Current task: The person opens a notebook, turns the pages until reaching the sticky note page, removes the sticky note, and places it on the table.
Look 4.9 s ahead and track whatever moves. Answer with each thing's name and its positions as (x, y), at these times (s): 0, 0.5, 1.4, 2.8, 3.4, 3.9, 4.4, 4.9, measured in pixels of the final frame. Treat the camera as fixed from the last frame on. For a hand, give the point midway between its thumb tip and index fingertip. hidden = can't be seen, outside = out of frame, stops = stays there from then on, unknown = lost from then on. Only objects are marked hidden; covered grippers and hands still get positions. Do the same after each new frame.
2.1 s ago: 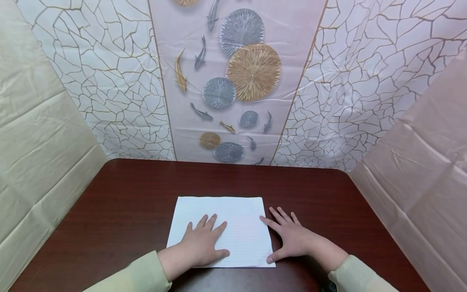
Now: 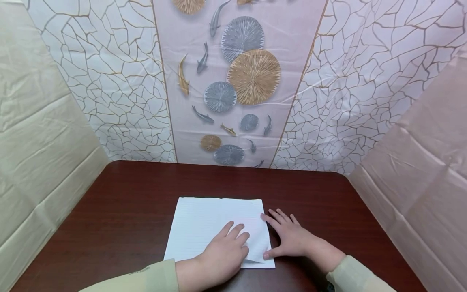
left hand: (245, 253) (245, 250) (245, 238) (193, 230) (175, 249) (172, 261) (172, 261) (176, 252)

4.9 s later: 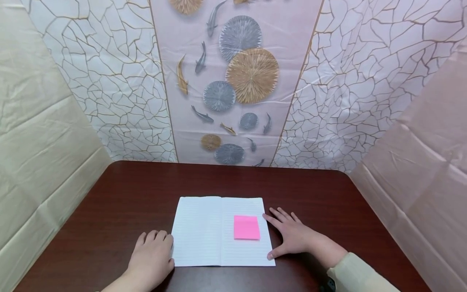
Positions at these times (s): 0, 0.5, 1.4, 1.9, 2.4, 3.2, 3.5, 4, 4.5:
pink sticky note: (247, 227) (247, 227) (247, 227) (247, 227) (247, 227) (247, 227) (241, 226) (241, 224) (244, 218)
left hand: (176, 250) (199, 238) (232, 230) unknown

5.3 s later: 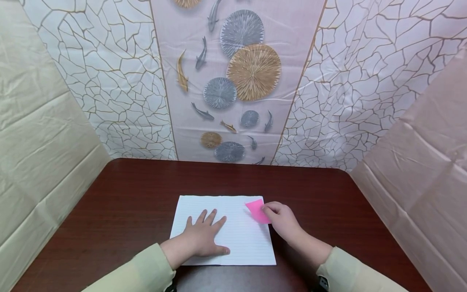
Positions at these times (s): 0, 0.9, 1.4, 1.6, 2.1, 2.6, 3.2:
pink sticky note: (258, 211) (278, 204) (280, 212) (281, 211) (283, 215) (283, 219) (277, 217)
right hand: (266, 207) (288, 198) (289, 211) (290, 211) (290, 219) (285, 223) (280, 216)

